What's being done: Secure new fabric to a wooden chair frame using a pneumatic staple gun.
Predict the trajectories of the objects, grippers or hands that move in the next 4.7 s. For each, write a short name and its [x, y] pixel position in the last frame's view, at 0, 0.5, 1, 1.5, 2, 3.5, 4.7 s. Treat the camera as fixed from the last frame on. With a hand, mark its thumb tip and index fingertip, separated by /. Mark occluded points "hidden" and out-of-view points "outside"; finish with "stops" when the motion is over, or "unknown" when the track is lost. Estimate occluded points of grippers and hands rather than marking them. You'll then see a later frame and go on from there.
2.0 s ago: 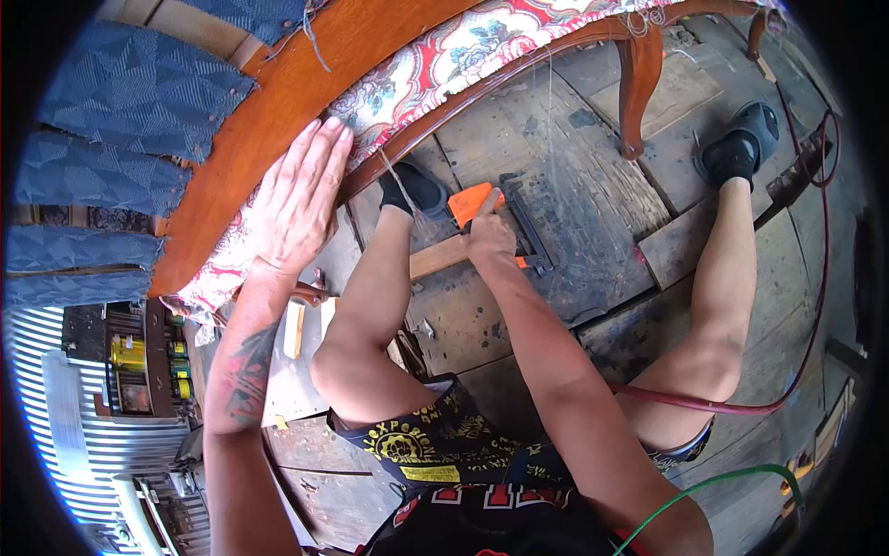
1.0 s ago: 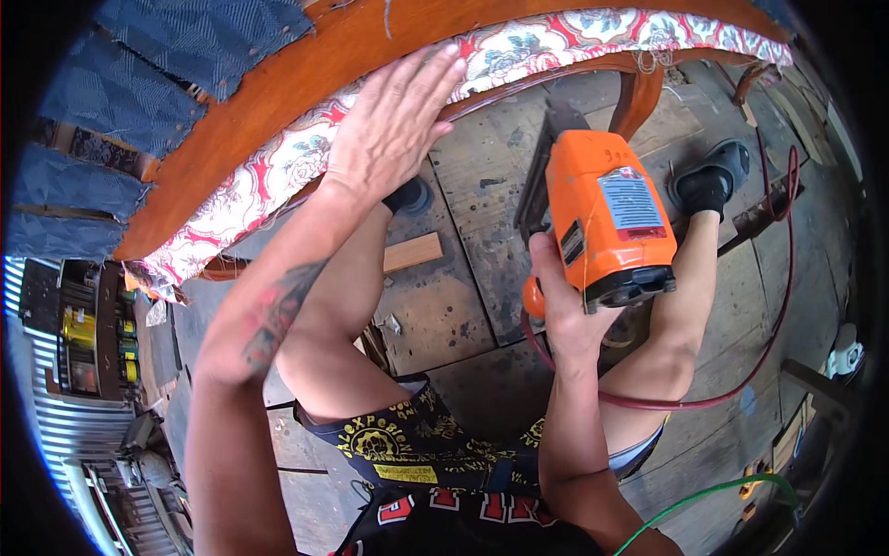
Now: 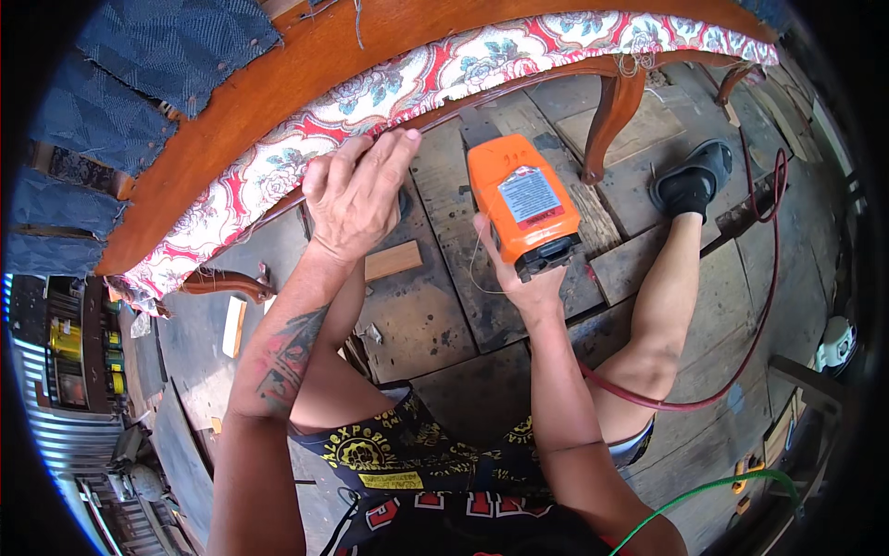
orange pneumatic staple gun: [521, 206] [503, 205] [483, 196] [487, 188] [496, 190] [461, 201] [459, 207]
red and white floral fabric: [382, 97] [394, 90] [390, 91] [394, 87] [386, 97] [370, 102] [342, 117]
left hand: [385, 170]/[410, 136] [396, 147]/[393, 112] [385, 146]/[403, 113] [380, 147]/[405, 114] [389, 155]/[404, 122] [371, 165]/[391, 130] [357, 187]/[364, 148]
right hand: [487, 232]/[492, 217] [482, 235]/[472, 219] [465, 224]/[458, 207] [457, 233]/[466, 205] [471, 218]/[468, 200] [431, 239]/[439, 206] [442, 243]/[430, 225]

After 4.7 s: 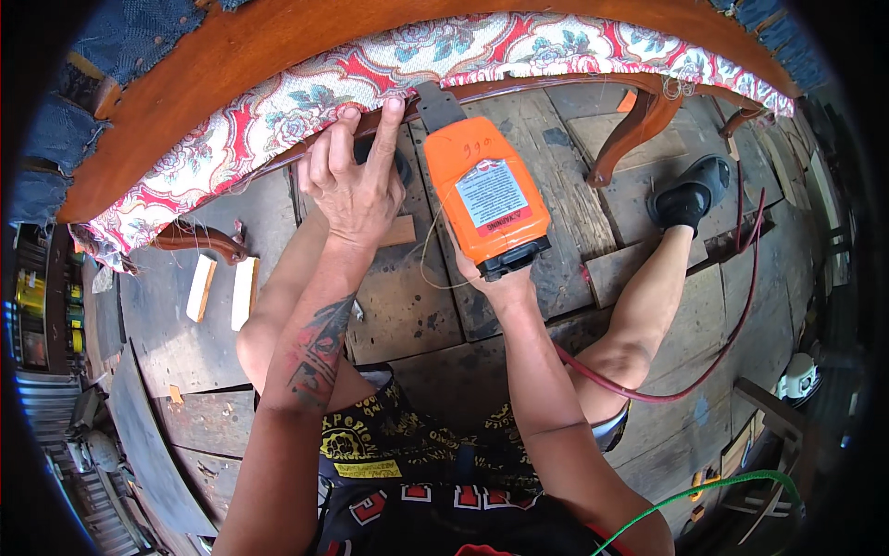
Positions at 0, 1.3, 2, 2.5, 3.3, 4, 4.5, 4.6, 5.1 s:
orange pneumatic staple gun: [483, 189] [490, 220] [471, 220] [460, 204] [452, 188] [521, 194] [533, 162] [525, 170] [512, 182]
red and white floral fabric: [396, 64] [442, 50] [463, 48] [461, 50] [461, 50] [437, 49] stops
left hand: [373, 148]/[396, 106] [364, 116]/[415, 70] [367, 121]/[445, 67] [350, 108]/[432, 68] [370, 120]/[435, 68] [349, 150]/[406, 102] [361, 159]/[393, 108] [379, 152]/[415, 96] [466, 123]/[510, 73]
right hand: [459, 224]/[450, 203] [449, 251]/[469, 222] [436, 248]/[459, 210] [426, 240]/[451, 195] [416, 228]/[439, 185] [505, 225]/[516, 215] [506, 173]/[551, 168] [494, 183]/[536, 168] [490, 209]/[511, 186]

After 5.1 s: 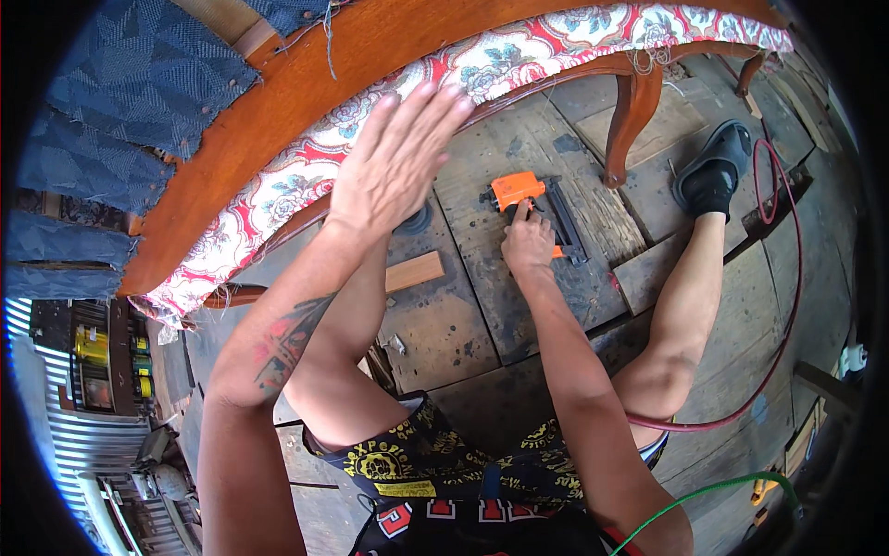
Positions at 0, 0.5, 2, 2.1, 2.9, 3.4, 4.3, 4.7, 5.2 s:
orange pneumatic staple gun: [529, 199] [529, 199] [529, 198] [526, 198] [558, 238] [520, 260] [477, 289] [474, 286] [454, 286]
red and white floral fabric: [365, 114] [365, 114] [386, 116] [383, 113] [287, 185] [263, 208] [297, 182] [296, 178] [309, 166]
left hand: [445, 162]/[465, 105] [333, 242]/[322, 205] [263, 244]/[276, 232] [262, 244]/[276, 233] [273, 225]/[290, 224] [244, 242]/[258, 246] [225, 268]/[240, 262] [266, 205]/[291, 197] [306, 191]/[316, 203]
right hand: [514, 230]/[530, 203] [510, 236]/[528, 206] [509, 224]/[543, 188] [509, 224]/[543, 188] [504, 263]/[527, 250] [479, 275]/[498, 265] [440, 319]/[454, 309] [440, 321]/[447, 302] [429, 316]/[424, 301]

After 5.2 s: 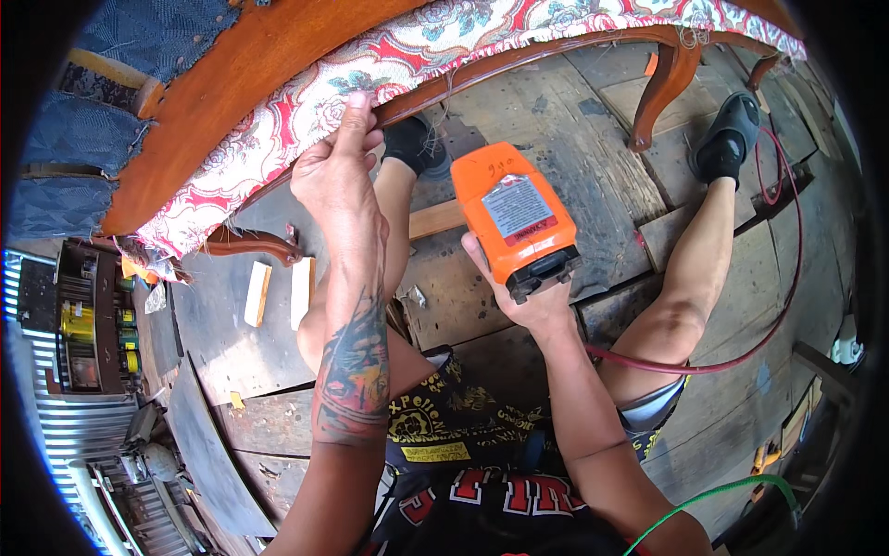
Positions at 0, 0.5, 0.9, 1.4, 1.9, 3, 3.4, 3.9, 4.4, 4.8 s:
orange pneumatic staple gun: [511, 217] [484, 182] [468, 179] [453, 186] [450, 187] [457, 198] [472, 211] [456, 201] [435, 197] [425, 203]
left hand: [361, 98]/[365, 117] [376, 95]/[380, 114] [375, 98]/[383, 116] [374, 99]/[384, 115] [376, 105]/[379, 115] [353, 112]/[361, 125] [334, 152]/[314, 133] [348, 151]/[363, 109] [336, 151]/[363, 111] [333, 152]/[360, 114]
right hand: [482, 249]/[478, 232] [449, 220]/[452, 204] [428, 219]/[431, 201] [421, 219]/[414, 200] [419, 223]/[413, 205] [417, 233]/[414, 216] [434, 242]/[426, 220] [424, 231]/[413, 210] [398, 234]/[406, 201] [389, 232]/[396, 207]

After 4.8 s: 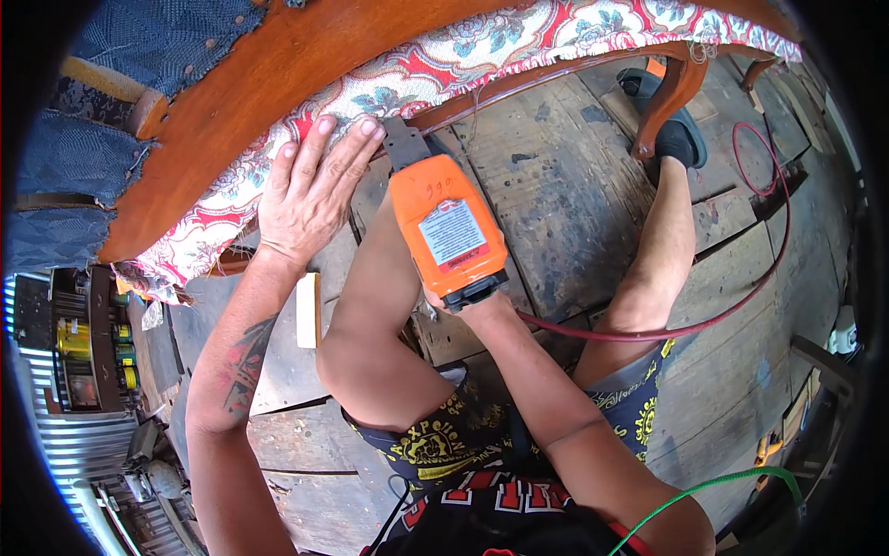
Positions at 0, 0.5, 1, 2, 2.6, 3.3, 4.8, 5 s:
orange pneumatic staple gun: [446, 222] [480, 226] [439, 227] [453, 231] [455, 239] [421, 233] [388, 245] [384, 249]
red and white floral fabric: [386, 85] [385, 90] [377, 90] [380, 94] [371, 98] stops
left hand: [346, 168]/[377, 128] [338, 183]/[356, 140] [324, 186]/[355, 140] [330, 189]/[359, 146] [324, 187]/[332, 146] [329, 190]/[342, 146] [312, 203]/[315, 161] [316, 202]/[316, 162]
right hand: [408, 252]/[417, 227] [444, 254]/[437, 235] [403, 264]/[412, 225] [416, 264]/[425, 233] [414, 275]/[425, 243] [389, 268]/[394, 232] [364, 284]/[370, 242] [358, 285]/[363, 244]

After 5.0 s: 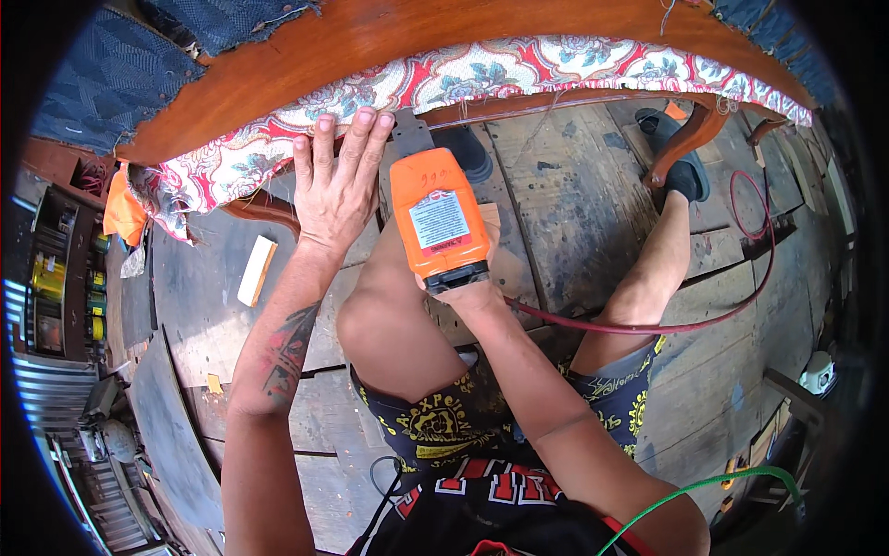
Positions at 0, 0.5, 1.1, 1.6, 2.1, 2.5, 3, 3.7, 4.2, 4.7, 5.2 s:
orange pneumatic staple gun: [438, 213] [491, 235] [709, 240] hidden hidden [802, 250] [688, 185] [606, 210] [560, 241] [642, 211] hidden
red and white floral fabric: [444, 76] [492, 65] [492, 65] [492, 65] [492, 65] [492, 65] [492, 65] [492, 65] [492, 65] [492, 65] hidden
left hand: [366, 159]/[387, 116] [349, 187]/[368, 147] outside [211, 343]/[209, 309] [375, 390]/[351, 365] [370, 419]/[352, 396] [369, 425]/[360, 403] [239, 365]/[232, 345] unknown
right hand: [402, 244]/[420, 203] [470, 259]/[463, 239] [687, 218]/[687, 213] unknown

